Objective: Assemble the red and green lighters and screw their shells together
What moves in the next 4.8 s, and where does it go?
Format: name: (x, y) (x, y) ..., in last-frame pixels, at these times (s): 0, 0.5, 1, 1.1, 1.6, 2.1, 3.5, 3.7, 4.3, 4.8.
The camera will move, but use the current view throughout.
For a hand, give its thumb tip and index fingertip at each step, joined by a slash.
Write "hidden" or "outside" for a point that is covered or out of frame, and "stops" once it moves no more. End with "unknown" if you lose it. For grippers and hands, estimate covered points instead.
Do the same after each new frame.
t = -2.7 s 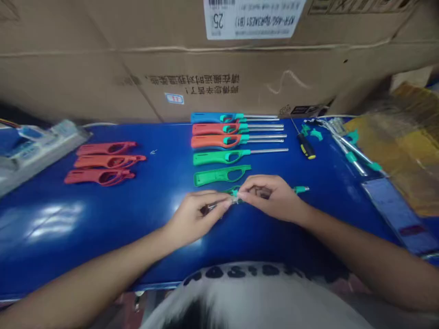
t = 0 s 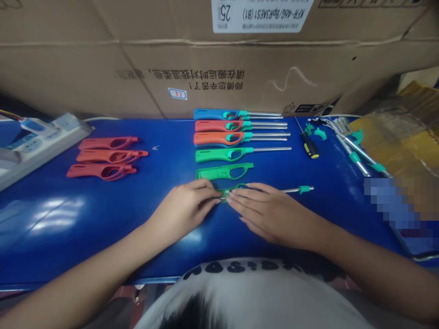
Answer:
left hand: (219, 200)/(224, 199) (219, 199)/(226, 199) (225, 208)/(237, 200) (226, 208)/(239, 199) (226, 207)/(240, 198) (224, 205)/(240, 196) (221, 207)/(239, 197) (220, 208)/(240, 197) (220, 208)/(239, 197) (220, 203)/(217, 196)
right hand: (241, 219)/(226, 204) (251, 199)/(247, 198) (258, 202)/(254, 201) (258, 205)/(253, 203) (256, 215)/(248, 204) (253, 214)/(246, 205) (249, 216)/(244, 206) (249, 216)/(244, 203) (257, 201)/(252, 202) (261, 178)/(244, 174)

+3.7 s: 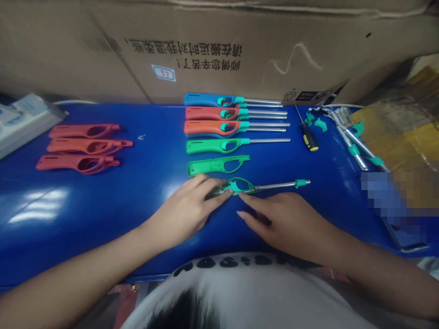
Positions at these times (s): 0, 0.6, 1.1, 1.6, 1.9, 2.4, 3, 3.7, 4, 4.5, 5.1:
green lighter shell half: (217, 165) (217, 165) (217, 165) (236, 158) (236, 161) (233, 179) (230, 187) stops
left hand: (213, 204)/(234, 192) (213, 204)/(233, 192) (212, 199)/(209, 192) (211, 196)/(215, 194) (210, 190)/(209, 175) (213, 196)/(218, 173) (211, 197)/(217, 181) (214, 197)/(218, 179) (214, 197)/(218, 182) (214, 192)/(216, 180) (220, 195)/(220, 190)
right hand: (243, 213)/(238, 198) (252, 197)/(246, 197) (257, 172)/(239, 167) (259, 164)/(258, 163) (265, 157)/(261, 153) (257, 167)/(247, 163) (246, 193)/(241, 181) (244, 193)/(240, 180) (244, 191)/(238, 178) (242, 188)/(238, 174) (236, 192)/(238, 185)

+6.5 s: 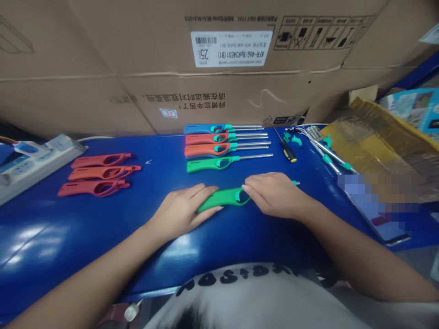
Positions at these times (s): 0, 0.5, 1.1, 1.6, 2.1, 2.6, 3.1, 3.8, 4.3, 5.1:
green lighter body with metal nozzle: (235, 196) (230, 208) (231, 202) (221, 190) (217, 186) (226, 202) (226, 197) (224, 204) (222, 205) (224, 194)
green lighter shell half: (226, 196) (223, 209) (224, 203) (214, 193) (210, 189) (216, 204) (217, 199) (216, 205) (214, 207) (214, 196)
left hand: (219, 209)/(218, 192) (223, 218)/(222, 207) (216, 212)/(218, 201) (203, 199)/(207, 191) (197, 194)/(203, 184) (224, 213)/(223, 220) (221, 203)/(211, 220) (222, 206)/(211, 224) (221, 207)/(212, 225) (215, 204)/(214, 191)
right hand: (244, 189)/(252, 196) (230, 214)/(233, 208) (241, 200)/(239, 198) (252, 184)/(244, 168) (264, 175)/(262, 171) (247, 196)/(245, 193) (248, 194)/(242, 188) (243, 200)/(239, 200) (240, 202)/(235, 203) (239, 194)/(237, 189)

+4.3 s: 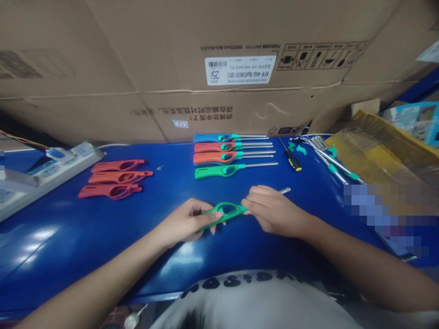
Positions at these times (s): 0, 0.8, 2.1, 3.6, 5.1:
green lighter body with metal nozzle: (229, 211) (230, 200) (245, 194) (233, 199) (221, 203)
green lighter shell half: (221, 213) (220, 202) (234, 195) (225, 200) (218, 204)
black and yellow screwdriver: (292, 158) (292, 158) (292, 158) (187, 147) (171, 156)
left hand: (228, 212)/(218, 231) (222, 210)/(221, 198) (217, 205)/(219, 191) (220, 211)/(223, 196) (222, 212)/(223, 202)
right hand: (246, 209)/(241, 210) (245, 201)/(242, 196) (266, 174)/(265, 171) (173, 138)/(181, 143) (157, 153)/(163, 156)

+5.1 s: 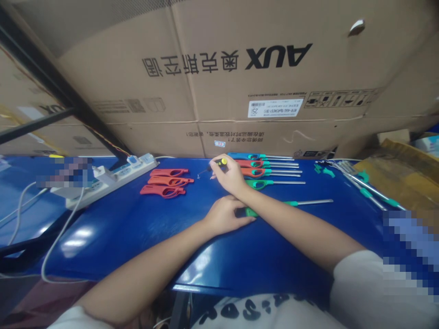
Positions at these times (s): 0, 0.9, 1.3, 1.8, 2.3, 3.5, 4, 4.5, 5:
green lighter body with metal nozzle: (252, 212) (251, 212) (276, 209) stops
green lighter shell half: (249, 212) (249, 212) (269, 211) stops
black and yellow screwdriver: (217, 165) (221, 161) (263, 175) (293, 187) (291, 190) (303, 195) (304, 196) (301, 199) (299, 195)
tiny metal screw: (199, 176) (197, 172) (232, 187) (254, 197) (254, 201) (263, 216) stops
left hand: (255, 219)/(255, 210) (254, 219)/(256, 207) (263, 228)/(257, 197) (257, 200)/(263, 201) (256, 200)/(259, 199) (263, 222)/(263, 222) stops
right hand: (211, 162)/(211, 165) (217, 155)/(218, 160) (275, 161)/(271, 168) (308, 177)/(297, 181) (304, 180)/(295, 184) (310, 182)/(303, 190) (309, 184)/(302, 193) (302, 188)/(296, 195) (299, 184)/(301, 168)

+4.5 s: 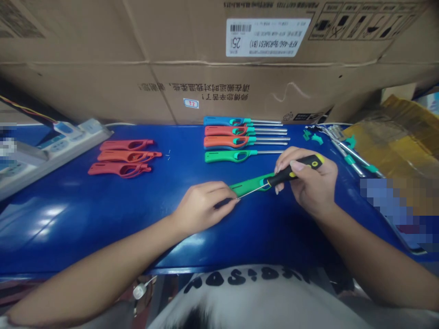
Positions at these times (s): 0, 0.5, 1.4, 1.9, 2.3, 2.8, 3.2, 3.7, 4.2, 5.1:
black and yellow screwdriver: (285, 174) (284, 171) (263, 165) (273, 160) (275, 160) (262, 167) (257, 171) (254, 173) (253, 175) (248, 165)
left hand: (237, 202)/(238, 202) (238, 202)/(238, 202) (243, 206)/(242, 205) (241, 199)/(240, 188) (239, 197)/(240, 195) (241, 206)/(243, 178) (236, 201)/(240, 182) stops
right hand: (291, 162)/(281, 170) (287, 157)/(293, 135) (261, 173)/(260, 133) (270, 165)/(283, 122) (274, 164)/(288, 120) (255, 179)/(268, 141) (251, 184)/(262, 149) (250, 185)/(256, 154) (248, 186)/(254, 156) (247, 169)/(238, 139)

